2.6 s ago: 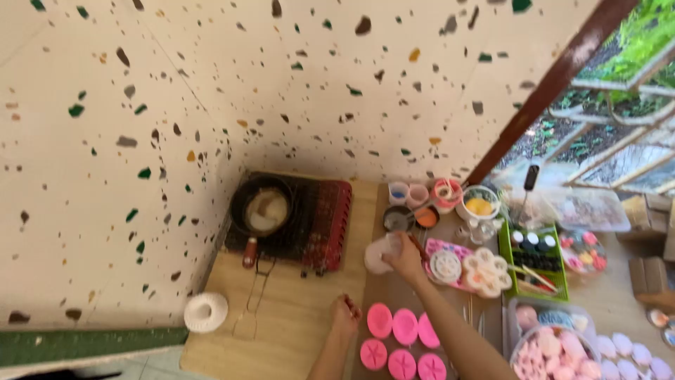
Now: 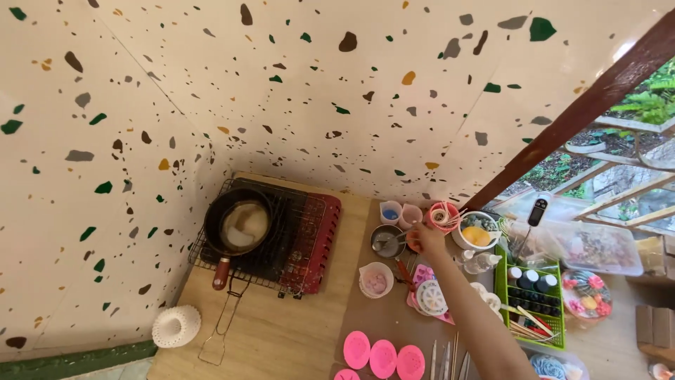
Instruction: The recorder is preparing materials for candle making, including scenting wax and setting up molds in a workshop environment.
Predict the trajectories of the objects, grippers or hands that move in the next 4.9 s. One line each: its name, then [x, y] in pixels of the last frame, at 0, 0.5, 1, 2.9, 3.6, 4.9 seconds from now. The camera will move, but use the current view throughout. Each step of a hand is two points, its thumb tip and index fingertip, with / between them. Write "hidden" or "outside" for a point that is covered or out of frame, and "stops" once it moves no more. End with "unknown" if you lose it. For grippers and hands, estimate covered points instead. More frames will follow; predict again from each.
metal spoon: [390, 241] [392, 275] [389, 292] hidden hidden hidden
right hand: [415, 222]/[414, 227] [415, 260]/[414, 258] [418, 363]/[420, 341] outside outside outside

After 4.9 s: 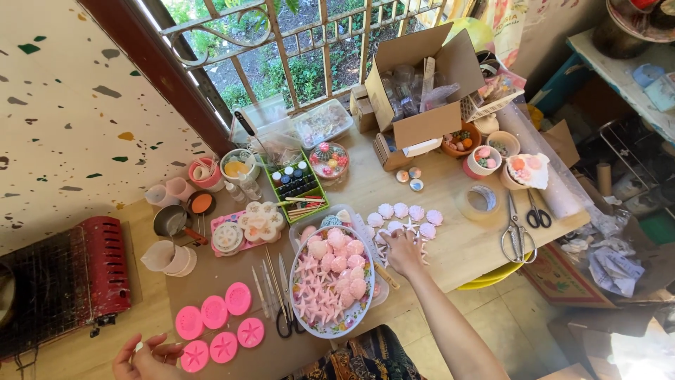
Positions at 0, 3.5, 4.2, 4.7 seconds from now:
lilac wax starfish: [411, 262] [411, 262] [432, 256] [432, 257]
right hand: [389, 247]/[382, 233] [436, 259]/[441, 250] [428, 262]/[435, 248] [414, 266]/[410, 250]

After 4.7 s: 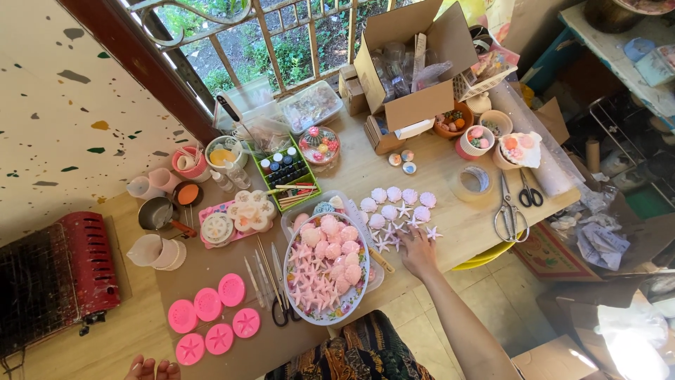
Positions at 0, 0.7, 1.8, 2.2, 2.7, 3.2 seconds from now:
left hand: [134, 364]/[140, 357] [144, 354]/[147, 347] [149, 369]/[141, 368] [163, 360]/[152, 362] outside outside
right hand: [402, 247]/[397, 231] [384, 249]/[375, 235] [413, 253]/[415, 235] [423, 269]/[432, 260] [429, 263]/[441, 250] [390, 237]/[398, 224]

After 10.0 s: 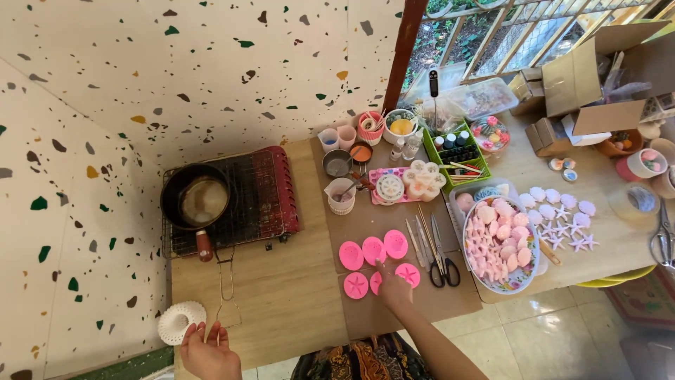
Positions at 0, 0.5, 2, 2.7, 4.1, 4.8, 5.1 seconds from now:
left hand: [198, 331]/[192, 326] [199, 326]/[194, 321] [194, 351]/[188, 347] [194, 359]/[187, 355] [183, 378]/[178, 374] [201, 232]/[209, 235] [208, 233]/[208, 245]
right hand: [382, 284]/[374, 257] [407, 279]/[406, 257] [398, 294]/[415, 287] [394, 291]/[402, 284] [355, 234]/[351, 224] [364, 196]/[363, 193] [359, 180]/[360, 174]

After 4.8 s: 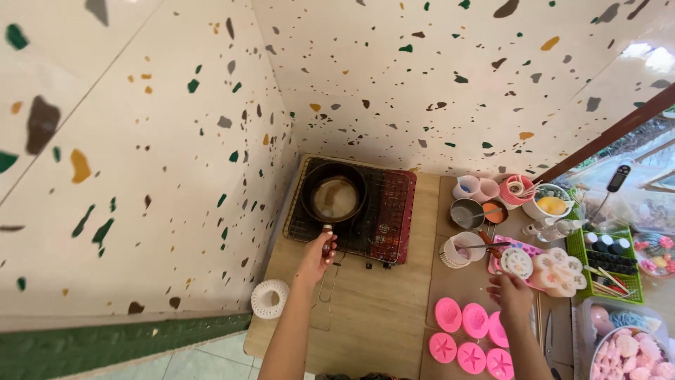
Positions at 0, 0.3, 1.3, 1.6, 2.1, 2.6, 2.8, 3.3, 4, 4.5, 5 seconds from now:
black saucepan with wooden handle: [334, 193] [339, 199] [450, 224] [457, 232] [458, 231] [459, 234] [459, 234] [460, 233] [466, 232] stops
metal spoon: [476, 247] [477, 255] [509, 271] stops
left hand: [329, 235]/[333, 241] [340, 242]/[336, 253] [436, 270]/[427, 276] [441, 277]/[430, 280] [440, 276]/[430, 272] stops
right hand: [499, 276]/[496, 271] [497, 256]/[498, 249] [524, 288]/[520, 281] [533, 291]/[526, 285] [534, 292]/[528, 285] [532, 292]/[526, 285] [530, 293]/[526, 285] [527, 293]/[524, 286] stops

